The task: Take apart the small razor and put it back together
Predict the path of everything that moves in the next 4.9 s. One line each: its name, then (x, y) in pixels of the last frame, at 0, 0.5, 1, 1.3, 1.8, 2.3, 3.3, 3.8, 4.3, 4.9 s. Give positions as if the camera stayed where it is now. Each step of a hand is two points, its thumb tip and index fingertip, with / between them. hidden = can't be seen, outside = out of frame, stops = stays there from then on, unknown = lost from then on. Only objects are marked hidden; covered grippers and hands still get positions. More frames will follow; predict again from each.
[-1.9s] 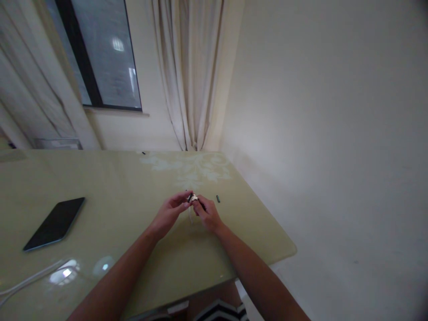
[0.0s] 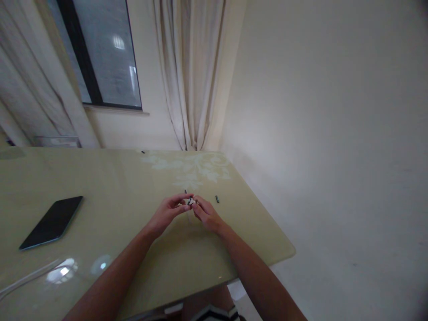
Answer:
silver and black razor handle: (196, 203) (195, 204) (193, 203) (192, 206) (191, 208) (194, 210) (196, 209) (211, 186) (228, 190) (229, 191)
small razor blade cartridge: (189, 202) (188, 203) (188, 201) (186, 204) (186, 206) (190, 208) (189, 203) (204, 181) (223, 186) hidden
white toothbrush: (186, 193) (186, 193) (186, 193) (186, 193) (186, 193) (186, 193) (186, 193) (186, 193) (189, 202) (225, 184)
left hand: (190, 206)/(192, 196) (190, 207)/(192, 196) (189, 206)/(192, 194) (186, 209)/(192, 196) (186, 214)/(192, 200) (190, 216)/(195, 202) (189, 205)/(192, 202) (185, 197)/(184, 199) (187, 212)/(183, 218) (217, 193)/(215, 198)
right hand: (192, 204)/(190, 210) (192, 204)/(194, 214) (192, 204)/(192, 213) (193, 206)/(189, 217) (192, 209)/(191, 221) (190, 212)/(189, 219) (189, 210)/(189, 213) (212, 188)/(211, 187) (227, 192)/(226, 195) (221, 180)/(217, 190)

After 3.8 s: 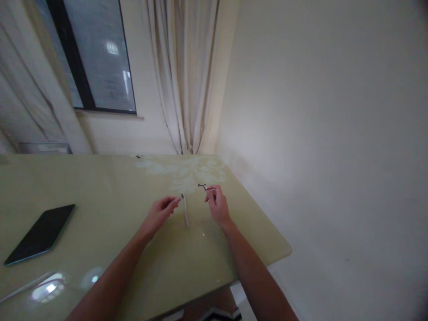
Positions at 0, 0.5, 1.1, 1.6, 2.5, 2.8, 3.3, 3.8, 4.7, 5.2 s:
silver and black razor handle: (207, 190) (224, 194) (224, 196) stops
small razor blade cartridge: (201, 185) (219, 190) hidden hidden (221, 190) stops
small razor blade cartridge: (214, 203) (214, 203) (214, 203) (205, 203) (185, 204) (189, 209) (182, 203) (179, 201) stops
white toothbrush: (185, 210) (185, 207) (220, 187) (228, 191) (196, 199) (198, 198) (195, 195) (192, 199) (190, 205) (193, 204)
left hand: (181, 202)/(181, 204) (184, 218)/(180, 224) (213, 196)/(211, 202) (209, 207)/(205, 203) (187, 210)/(183, 199) (189, 214)/(188, 209) (184, 207)/(184, 197) (180, 203)/(179, 196) stops
right hand: (208, 192)/(207, 191) (223, 195)/(223, 199) (217, 184)/(213, 193) (227, 182)/(220, 191) (186, 203)/(188, 206) (190, 203)/(192, 206) (194, 194)/(188, 203) (193, 199)/(187, 193) (189, 207)/(183, 206) (190, 205)/(184, 206)

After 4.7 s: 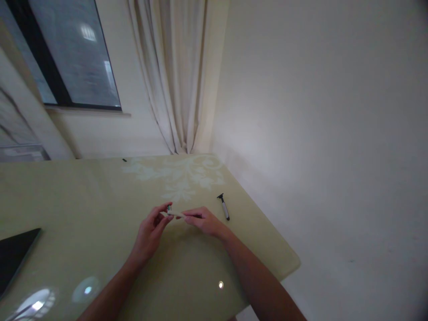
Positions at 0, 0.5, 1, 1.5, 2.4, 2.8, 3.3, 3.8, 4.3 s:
small razor blade cartridge: (169, 210) (172, 211) (172, 210) (174, 211) (177, 207) (176, 206) (179, 213) (213, 205) (210, 207)
white toothbrush: (186, 217) (189, 215) (188, 213) (190, 213) (192, 211) (191, 212) (208, 196) (231, 197) (229, 194)
left hand: (173, 215)/(172, 204) (174, 215)/(174, 205) (176, 214)/(175, 205) (177, 213)/(176, 204) (182, 210)/(181, 203) (180, 209)/(180, 201) (184, 216)/(180, 206) (215, 208)/(212, 201) (208, 210)/(207, 204)
right hand: (185, 218)/(177, 218) (185, 216)/(179, 217) (186, 216)/(181, 214) (186, 215)/(181, 211) (190, 213)/(186, 209) (189, 213)/(185, 209) (206, 196)/(201, 194) (233, 199)/(229, 199) (224, 197)/(224, 197)

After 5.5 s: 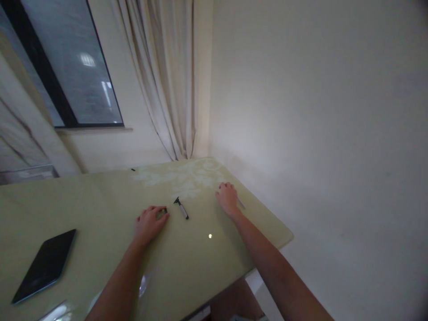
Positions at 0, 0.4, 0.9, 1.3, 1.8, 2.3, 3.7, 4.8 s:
silver and black razor handle: (183, 210) (181, 208) (178, 210) (180, 210) (189, 201) (187, 213) (210, 194) (192, 205)
small razor blade cartridge: (177, 200) (176, 200) (174, 201) (177, 199) (190, 187) (177, 207) hidden (217, 195)
small razor blade cartridge: (165, 211) (165, 211) (165, 211) (165, 211) (165, 211) hidden (165, 214) (184, 205)
white toothbrush: (235, 198) (208, 196) (190, 204) (189, 201) (189, 198) stops
left hand: (166, 212)/(165, 208) (183, 218)/(185, 210) (186, 222)/(188, 218) (185, 217)/(180, 220) (187, 214)/(185, 218) (178, 210)/(180, 202) (167, 215)/(163, 208) (181, 207)/(179, 200)
right hand: (216, 193)/(218, 190) (210, 199)/(207, 196) (190, 208)/(188, 203) (189, 202)/(188, 198) (187, 192)/(184, 199) (182, 206)/(182, 216) (211, 181)/(206, 188) (184, 205)/(183, 210)

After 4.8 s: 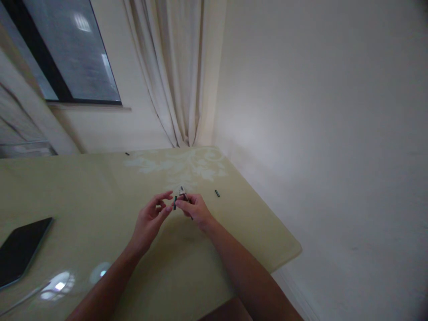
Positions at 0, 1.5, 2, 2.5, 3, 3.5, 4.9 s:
silver and black razor handle: (187, 201) (182, 204) (182, 204) (182, 205) (182, 205) (183, 204) (226, 188)
small razor blade cartridge: (175, 203) (169, 202) (169, 202) (169, 203) (170, 206) (169, 202) (221, 185)
left hand: (172, 204)/(172, 194) (170, 208)/(172, 197) (170, 209)/(172, 197) (172, 209)/(172, 198) (174, 210)/(173, 203) (173, 208)/(171, 196) (191, 226)/(194, 218)
right hand: (176, 202)/(175, 207) (175, 204)/(170, 203) (174, 206)/(171, 204) (173, 206)/(169, 205) (173, 209)/(169, 208) (173, 207)/(173, 206) (225, 185)/(225, 189)

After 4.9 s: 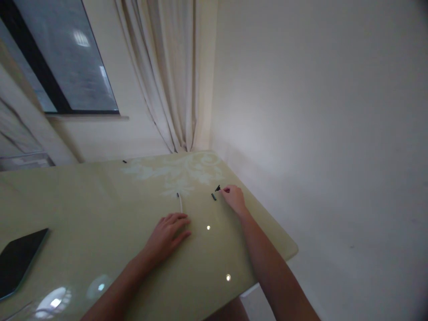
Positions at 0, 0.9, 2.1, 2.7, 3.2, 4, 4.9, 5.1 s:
silver and black razor handle: (222, 191) (227, 199) stops
small razor blade cartridge: (213, 197) (213, 197) (179, 224) (181, 218) (186, 219) (173, 209) stops
white toothbrush: (181, 208) (221, 189) (208, 197) (193, 210) (195, 207) (188, 206) (188, 209) (186, 211)
left hand: (188, 231)/(191, 222) (211, 192)/(207, 190) (186, 226)/(178, 222) (185, 224)/(179, 215) (185, 219)/(180, 214) (175, 212)/(173, 206) stops
right hand: (221, 188)/(222, 192) (226, 175)/(220, 183) (203, 187)/(204, 198) (181, 215)/(184, 219) (183, 213)/(188, 216) (189, 208)/(181, 198) (188, 209)/(181, 200) (186, 211)/(179, 203)

